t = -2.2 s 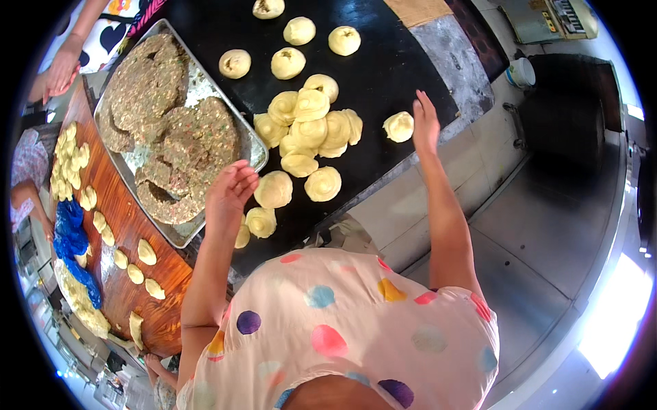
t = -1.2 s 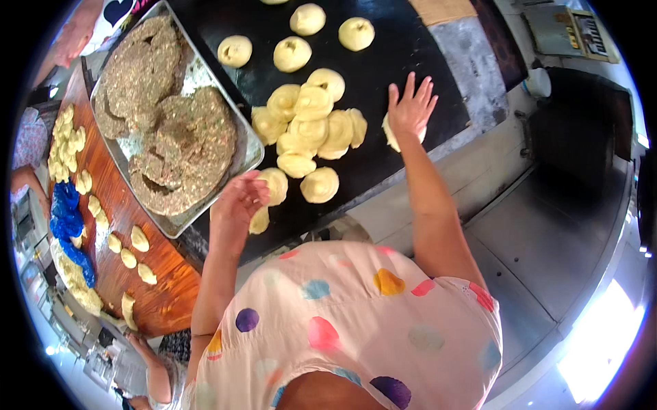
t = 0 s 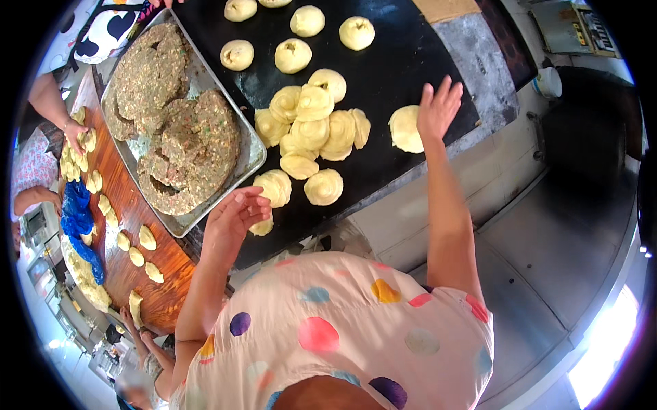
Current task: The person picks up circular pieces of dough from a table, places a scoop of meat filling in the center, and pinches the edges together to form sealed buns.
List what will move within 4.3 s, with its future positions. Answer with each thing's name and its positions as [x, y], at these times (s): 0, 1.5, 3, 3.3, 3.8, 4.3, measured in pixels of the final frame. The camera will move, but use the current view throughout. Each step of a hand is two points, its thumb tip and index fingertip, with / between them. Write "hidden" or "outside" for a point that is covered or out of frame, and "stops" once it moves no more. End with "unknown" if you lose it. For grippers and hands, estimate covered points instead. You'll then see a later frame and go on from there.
pale yellow dough round: [408, 129] [211, 214] [252, 127] [255, 125] [258, 130] [268, 135]
lump of minced meat filling: hidden [191, 131] [177, 190] [191, 185] [198, 184] [212, 184]
left hand: [239, 194]/[258, 190] [167, 246]/[169, 231] [156, 188]/[166, 164] [166, 183]/[177, 162] [162, 188]/[178, 168] [179, 166]/[205, 154]
right hand: [426, 87]/[451, 77] [200, 149]/[195, 120] [182, 139]/[188, 118] [183, 151]/[177, 150] [202, 122]/[196, 126] [195, 146]/[193, 156]

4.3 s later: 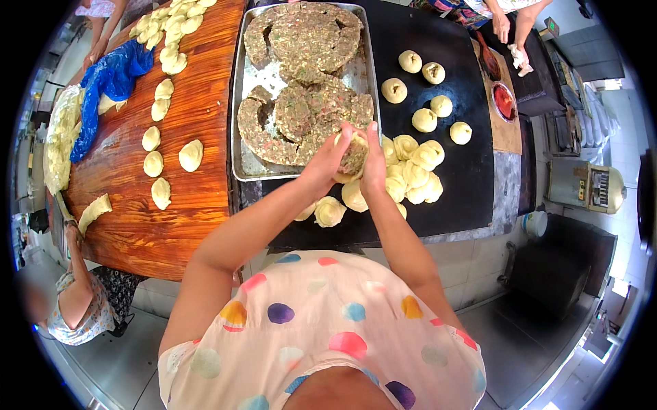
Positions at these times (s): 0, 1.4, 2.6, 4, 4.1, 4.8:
pale yellow dough round: [350, 156] [342, 143] [340, 129] [345, 171] [353, 167] [457, 191]
lump of minced meat filling: [352, 158] [344, 146] hidden [348, 177] [358, 172] [461, 190]
left hand: [344, 126]/[360, 135] [346, 115]/[354, 112] [330, 109]/[339, 107] [355, 167]/[367, 144] [366, 161]/[375, 132] [464, 187]/[453, 155]
right hand: [370, 125]/[347, 128] [373, 120]/[346, 114] [352, 116]/[348, 105] [318, 191]/[347, 127] [331, 180]/[356, 132] [440, 197]/[466, 171]

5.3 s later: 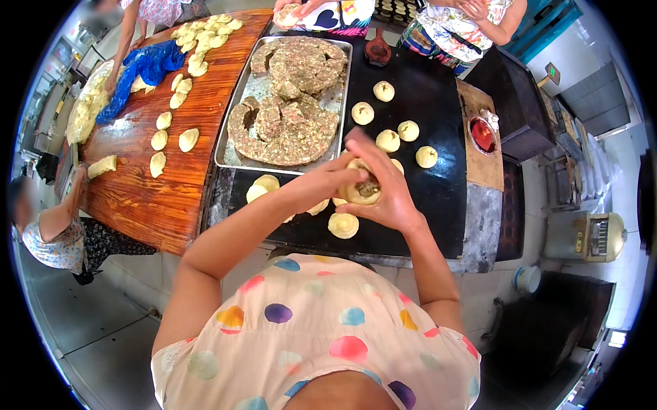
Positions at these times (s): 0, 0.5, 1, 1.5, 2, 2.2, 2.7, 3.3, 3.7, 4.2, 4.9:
pale yellow dough round: [360, 182] [368, 186] [359, 183] [356, 176] [358, 177] [353, 175] [349, 181] [363, 186] [367, 188] [368, 194] [367, 205]
left hand: [363, 168]/[370, 155] [360, 171]/[370, 158] [332, 145]/[367, 145] [350, 151]/[372, 150] [349, 152]/[367, 152] [348, 151]/[362, 151] [344, 143]/[363, 146] [358, 130]/[390, 148] [376, 155]/[387, 165] [372, 163]/[385, 171] [373, 171]/[384, 180]
right hand: [347, 186]/[356, 149] [344, 198]/[350, 172] [347, 176]/[361, 165] [345, 178]/[364, 159] [353, 166]/[365, 170] [342, 172]/[362, 154] [355, 162]/[367, 142] [381, 164]/[380, 143] [355, 182]/[373, 147] [368, 176]/[375, 156] [396, 181]/[387, 180]

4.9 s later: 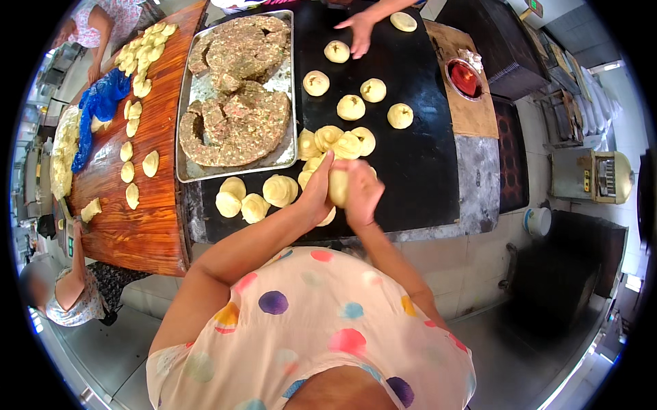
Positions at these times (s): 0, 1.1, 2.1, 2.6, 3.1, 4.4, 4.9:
pale yellow dough round: [340, 187] [443, 166] stops
pale yellow dough round: hidden [366, 201] [386, 209] [391, 209] [389, 201] [233, 181] [201, 183]
left hand: [332, 155]/[348, 160] [290, 189]/[301, 194] [293, 188]/[303, 193] [288, 202]/[299, 206] [287, 207]/[297, 210] [212, 170]/[228, 168] [179, 175]/[196, 167]
right hand: [358, 165]/[347, 165] [363, 206]/[376, 198] [395, 180]/[418, 176] [393, 170]/[415, 166] [392, 190]/[410, 181] [251, 119]/[255, 110] [250, 134]/[245, 104]

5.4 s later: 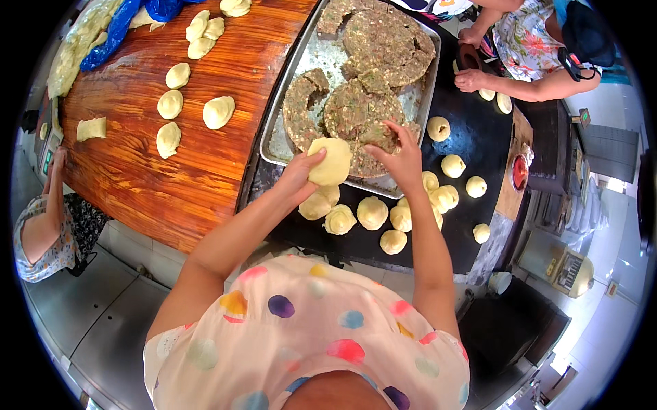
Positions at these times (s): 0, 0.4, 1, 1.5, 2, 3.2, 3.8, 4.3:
pale yellow dough round: [328, 162] [377, 168] [419, 186] [412, 194] [401, 197] [395, 169] [393, 166] [415, 173]
lump of minced meat filling: [381, 137] [377, 165] [416, 190] [414, 198] [401, 196] [396, 169] [397, 158] hidden
left hand: [324, 148]/[333, 147] [373, 149]/[378, 147] [418, 177]/[418, 167] [427, 179]/[425, 171] [394, 162]/[404, 170] [390, 129]/[403, 144] [397, 130]/[399, 145] [412, 144]/[422, 150]
right hand: [367, 152]/[385, 125] [384, 174]/[404, 146] [439, 182]/[436, 166] [440, 171]/[418, 164] [426, 183]/[417, 176] [419, 154]/[402, 143] [424, 147]/[405, 138] [433, 161]/[425, 149]

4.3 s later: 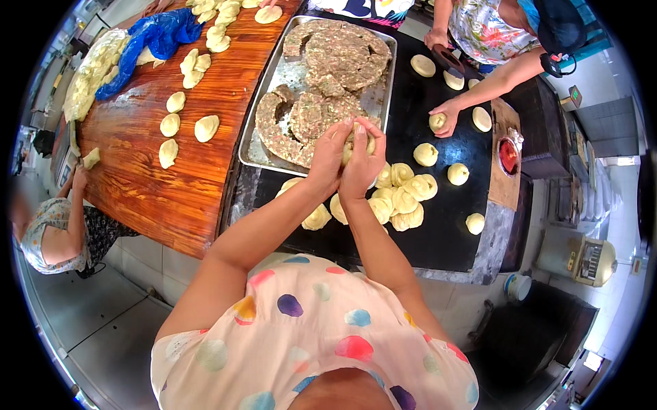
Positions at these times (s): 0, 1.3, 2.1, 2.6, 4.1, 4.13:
pale yellow dough round: [357, 146] [373, 151] [376, 190] [395, 197] [402, 213] [406, 222]
lump of minced meat filling: hidden [377, 153] [380, 194] hidden [409, 217] [410, 221]
left hand: [348, 119]/[362, 125] [376, 141]/[379, 129] [384, 181]/[390, 166] [400, 204]/[403, 175] [393, 175]/[411, 181] [397, 175]/[416, 182]
right hand: [370, 130]/[362, 122] [351, 168]/[401, 130] [365, 198]/[383, 155] [374, 206]/[388, 167] [397, 211]/[411, 206] [398, 213]/[411, 210]

